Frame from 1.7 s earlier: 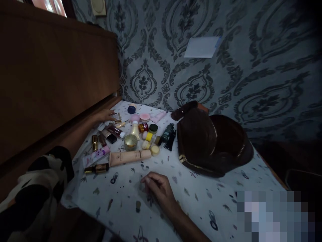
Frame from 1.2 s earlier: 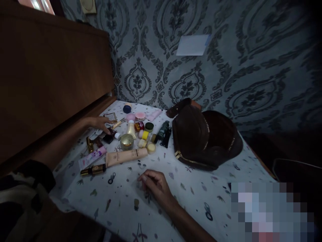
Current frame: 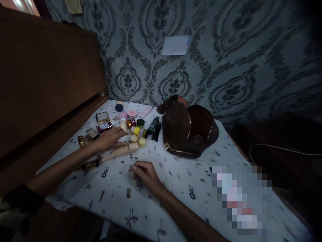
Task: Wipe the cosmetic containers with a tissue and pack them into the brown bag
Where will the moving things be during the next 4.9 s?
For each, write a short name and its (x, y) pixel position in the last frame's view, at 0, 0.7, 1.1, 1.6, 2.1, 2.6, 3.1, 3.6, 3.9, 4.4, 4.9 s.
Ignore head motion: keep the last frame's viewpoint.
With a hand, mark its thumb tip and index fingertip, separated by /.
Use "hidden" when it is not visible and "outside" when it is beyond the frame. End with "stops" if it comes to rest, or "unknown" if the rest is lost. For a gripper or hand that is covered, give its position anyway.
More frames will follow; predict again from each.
frosted jar with gold lid: (128, 150) (143, 172) (156, 167) (156, 176) (167, 161) (163, 171) (167, 164) (175, 166) (172, 164) (174, 159) (166, 156)
white tissue: hidden (137, 157) (151, 168) (142, 173) (158, 166) (154, 178) (159, 168) (168, 162) (162, 168) (165, 160) (158, 154)
left hand: (125, 141)/(127, 135) (149, 157)/(149, 157) (156, 167)/(158, 152) (153, 143)/(152, 145) (164, 168)/(159, 146) (157, 162)/(160, 147) (169, 173)/(161, 148) (175, 164)/(174, 146) (166, 151)/(167, 146) (175, 167)/(168, 148) (167, 159)/(162, 145)
right hand: (130, 166)/(128, 174) (148, 165)/(139, 160) (157, 171)/(153, 163) (170, 174)/(152, 167) (174, 162)/(166, 156) (169, 169)/(159, 157) (174, 160)/(166, 155) (178, 155)/(170, 151) (178, 154)/(171, 148) (178, 154)/(173, 150) (174, 157)/(167, 156)

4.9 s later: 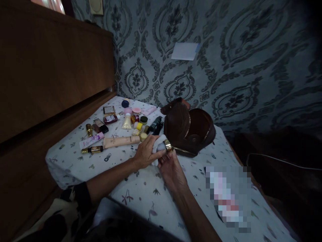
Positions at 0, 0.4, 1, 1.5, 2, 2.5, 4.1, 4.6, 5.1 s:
frosted jar with gold lid: (165, 147) (163, 151) (163, 148) (164, 153) (158, 150) (163, 155) (155, 152) (165, 152) (168, 150)
white tissue: (158, 145) (157, 144) (156, 145) (160, 146) (150, 149) (160, 146) (146, 149) (164, 144) (169, 150)
left hand: (166, 150)/(163, 138) (161, 144)/(162, 144) (159, 143)/(161, 137) (164, 149)/(167, 142) (153, 133)/(153, 143) (160, 144)/(168, 143) (150, 130)/(150, 141) (163, 147)/(168, 140) (166, 162)/(176, 160)
right hand: (172, 149)/(166, 148) (166, 151)/(164, 150) (164, 151)/(166, 147) (163, 152)/(163, 150) (153, 156)/(161, 144) (159, 153)/(160, 151) (153, 158)/(156, 150) (163, 153)/(164, 149) (176, 146)/(168, 148)

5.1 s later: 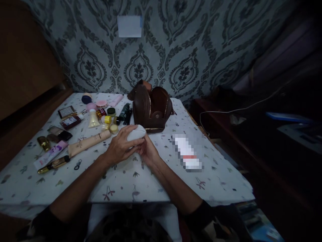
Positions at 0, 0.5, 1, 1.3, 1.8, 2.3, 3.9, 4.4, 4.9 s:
white tissue: (136, 134) (130, 130) (126, 139) (124, 133) (128, 140) (125, 134) (140, 151) stops
left hand: (137, 145)/(144, 140) (135, 141)/(134, 134) (135, 137)/(128, 131) (126, 130)/(124, 126) (132, 135)/(134, 125) (126, 128)/(129, 127) (144, 147)/(146, 143) (145, 150)/(149, 147) (145, 149)/(148, 146)
right hand: (142, 128)/(136, 132) (147, 126)/(137, 130) (135, 136)/(143, 126) (137, 134)/(144, 126) (128, 144)/(132, 132) (132, 139)/(137, 126) (146, 94)/(147, 92) (146, 109)/(148, 107) (149, 110)/(151, 111)

